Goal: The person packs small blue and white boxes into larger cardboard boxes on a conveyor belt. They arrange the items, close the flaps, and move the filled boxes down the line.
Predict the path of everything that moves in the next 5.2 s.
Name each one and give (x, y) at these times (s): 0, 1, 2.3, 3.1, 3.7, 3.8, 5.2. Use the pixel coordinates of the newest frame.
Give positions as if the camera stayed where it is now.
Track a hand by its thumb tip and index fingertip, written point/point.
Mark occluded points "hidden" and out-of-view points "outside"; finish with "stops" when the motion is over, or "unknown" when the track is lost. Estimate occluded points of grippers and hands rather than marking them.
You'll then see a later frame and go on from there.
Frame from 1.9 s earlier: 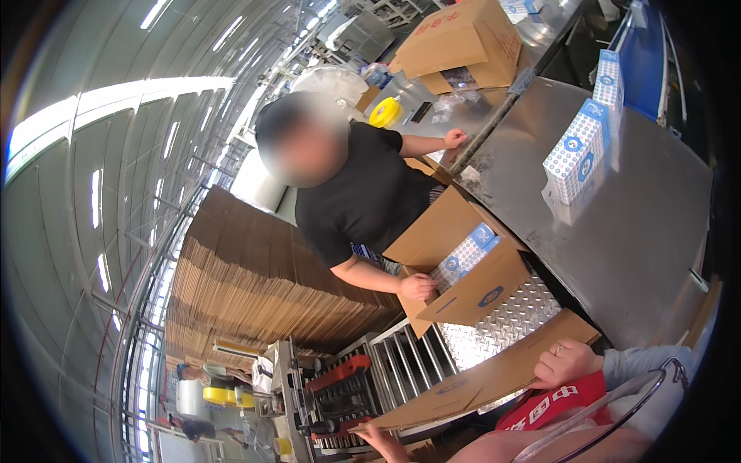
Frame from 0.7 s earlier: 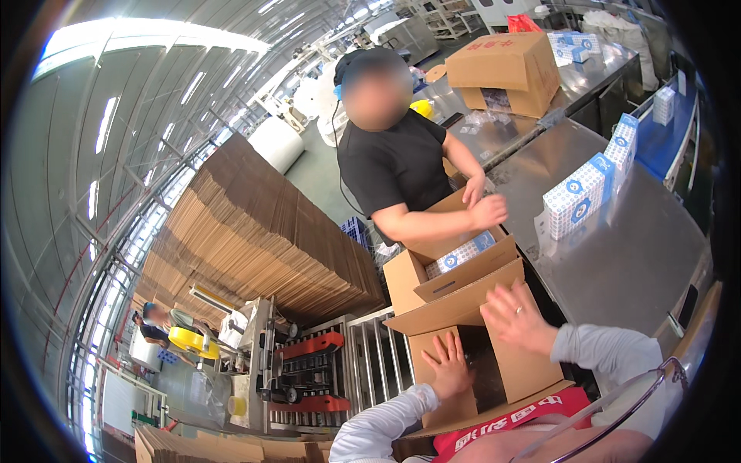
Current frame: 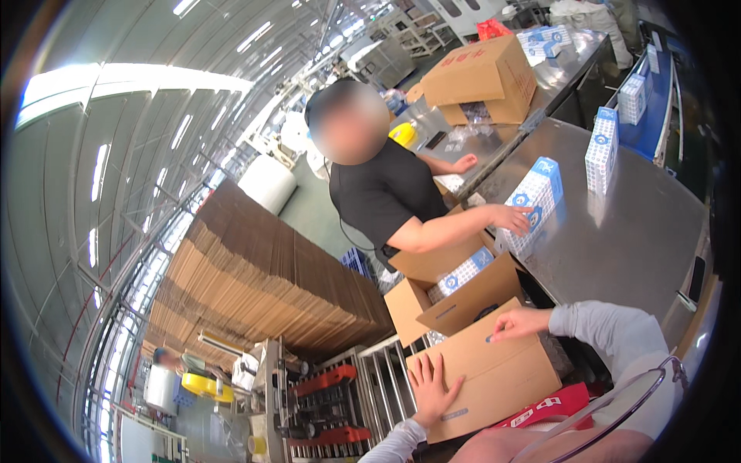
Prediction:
brown cardboard box with blue logo: (484, 373) (494, 359) (445, 400) (506, 355) stops
blue and white tissue pack: (653, 58) (653, 58) (653, 58) (653, 58) (653, 58) (653, 58) (571, 235)
left hand: (461, 380)/(437, 357) (450, 376)/(413, 367) (404, 411)/(409, 409) (482, 349)/(456, 320) (618, 270)/(594, 208) (604, 278)/(585, 221) (574, 280)/(573, 250)
right hand: (493, 343)/(497, 339) (518, 341)/(532, 308) (530, 365)/(540, 326) (541, 336)/(555, 338) (579, 253)/(576, 244) (582, 233)/(576, 217) (563, 209)/(566, 196)

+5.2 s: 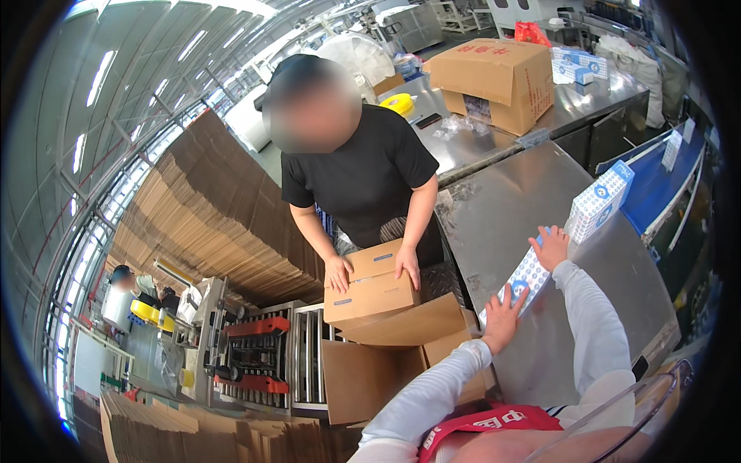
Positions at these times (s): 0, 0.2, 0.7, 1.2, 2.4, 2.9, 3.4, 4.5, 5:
blue and white tissue pack: (521, 281) (531, 289) (478, 290) (429, 359) (448, 382) stops
blue and white tissue pack: (600, 203) (594, 206) (557, 238) (579, 274) (403, 352) (440, 374) (438, 367) (436, 355) (436, 355)
blue and white tissue pack: (671, 150) (671, 150) (671, 150) (671, 150) (671, 150) (671, 150) (671, 150) (560, 231) (441, 334)
left hand: (517, 315)/(526, 288) (531, 317)/(517, 273) (439, 363)/(412, 319) (393, 389)/(396, 356) (453, 385)/(452, 375) (429, 396)/(425, 387) (429, 403)/(423, 385) (558, 254)/(558, 214) (425, 367)/(442, 339)
right hand: (533, 241)/(542, 229) (558, 217)/(554, 208) (516, 271)/(515, 224) (537, 300)/(557, 260) (457, 376)/(441, 341) (455, 376)/(441, 357) (476, 356)/(485, 326) (630, 328)/(644, 307) (620, 394)/(629, 386)

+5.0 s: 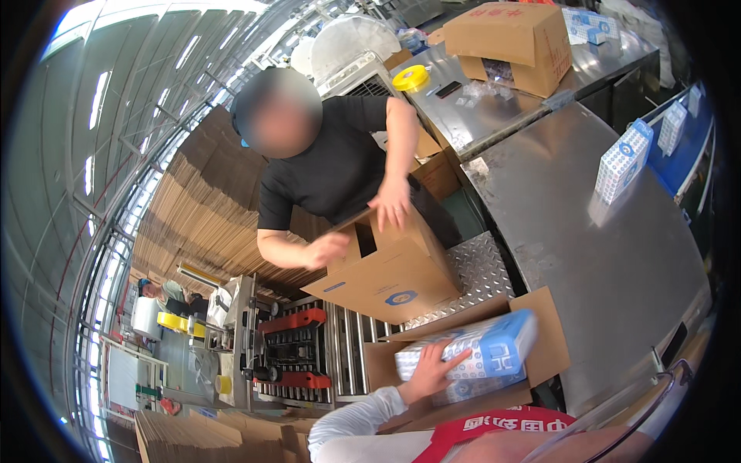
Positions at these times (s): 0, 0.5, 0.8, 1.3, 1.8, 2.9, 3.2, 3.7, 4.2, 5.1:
blue and white tissue pack: (468, 352) (458, 333) (455, 333) (459, 339) (459, 339) hidden hidden hidden hidden hidden
blue and white tissue pack: (623, 162) (623, 162) (623, 162) (623, 162) (623, 162) (585, 176) (561, 208) (577, 221) (596, 272) (460, 335)
blue and white tissue pack: (671, 128) (671, 128) (671, 128) (671, 128) (671, 128) (628, 168) (601, 205) (614, 218) (626, 282) (465, 378)
blue and white tissue pack: hidden hidden hidden hidden hidden hidden hidden (651, 199) (654, 281) (462, 408)
left hand: (453, 374)/(471, 349) (466, 379)/(467, 331) (468, 370)/(467, 329) (455, 337)/(457, 326) (395, 355)/(389, 340) (591, 213)/(566, 182) (569, 257)/(532, 227) (586, 251)/(552, 223) (595, 285)/(586, 275) (430, 321)/(424, 309)

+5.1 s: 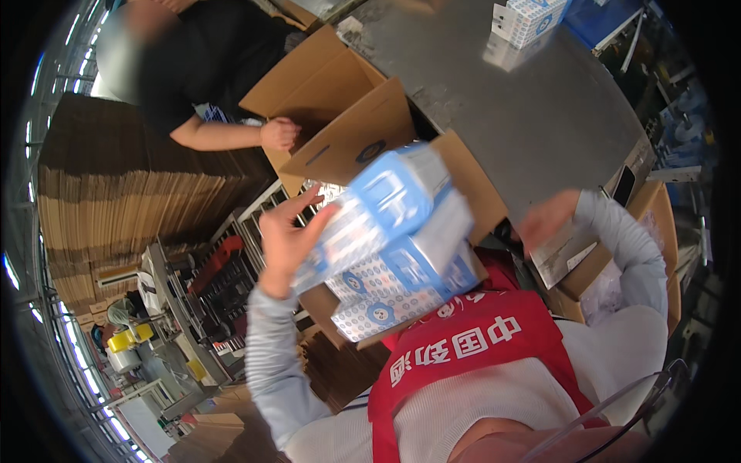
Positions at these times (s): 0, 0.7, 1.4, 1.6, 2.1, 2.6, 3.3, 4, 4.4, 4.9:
brown cardboard box with blue logo: (399, 249) (399, 249) (399, 249) (380, 254) (375, 251) (369, 250) (324, 261) (215, 298) stops
blue and white tissue pack: (368, 214) (350, 226) (363, 229) (356, 225) (356, 225) (356, 225) hidden hidden hidden hidden
blue and white tissue pack: (394, 264) (368, 262) (379, 264) (364, 258) (364, 258) (364, 258) hidden hidden hidden hidden
blue and white tissue pack: (403, 301) (391, 284) (400, 286) (400, 283) (400, 283) hidden hidden hidden hidden hidden
left hand: (327, 207)/(317, 194) (373, 273)/(344, 250) (380, 276)/(346, 253) (327, 287)/(300, 270) (386, 308)/(358, 274) (372, 271)/(316, 267) (296, 258)/(266, 256) (226, 289)/(215, 293) (329, 266)/(308, 255) (343, 345)/(331, 343)
right hand: (526, 250)/(513, 242) (401, 199)/(399, 170) (408, 262)/(401, 229) (445, 204)/(446, 180) (390, 252)/(389, 218) (369, 208)/(361, 187) (390, 231)/(390, 232) (240, 263)/(250, 249) (435, 265)/(435, 260) (482, 173)/(475, 162)

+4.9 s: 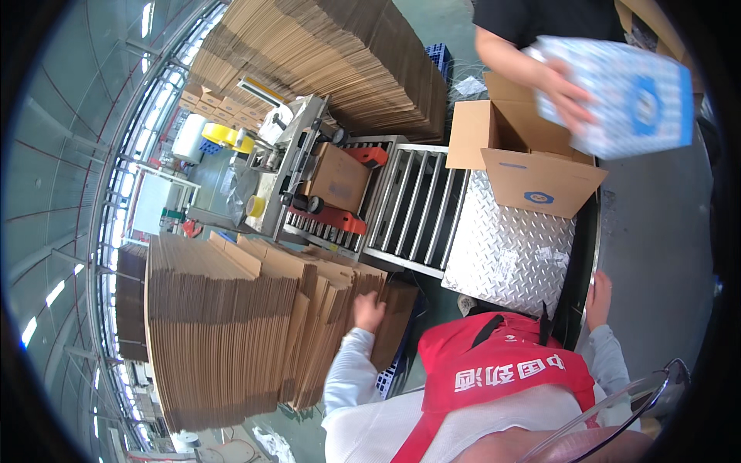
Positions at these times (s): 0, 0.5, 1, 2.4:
flattened cardboard box: (155, 324) (150, 351) (154, 284) hidden
left hand: (382, 303)/(375, 293) (157, 276)/(132, 276) (160, 291)/(153, 302) (149, 290)/(146, 309)
right hand: (593, 287)/(596, 274) (593, 294)/(609, 278) (585, 298)/(607, 281) (581, 301)/(602, 285)

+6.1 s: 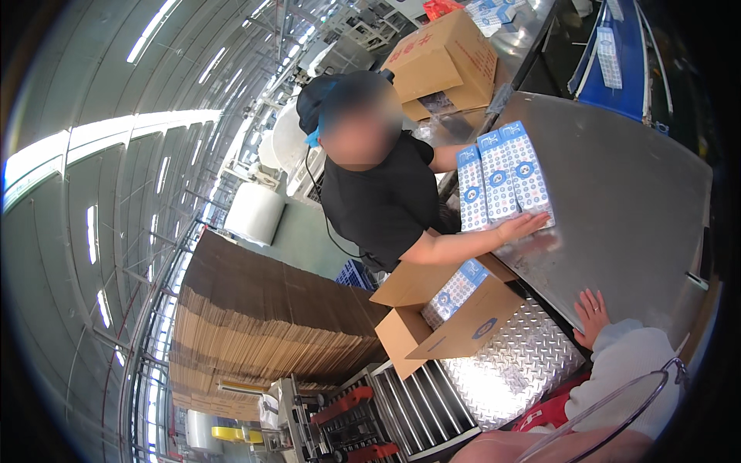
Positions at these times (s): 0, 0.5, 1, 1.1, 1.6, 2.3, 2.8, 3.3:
right hand: (577, 333)/(580, 305) (578, 332)/(581, 305) (578, 333)/(581, 304) (580, 334)/(582, 305) (580, 332)/(582, 305) (582, 332)/(584, 303) (592, 322)/(593, 290) (523, 400)/(499, 352)

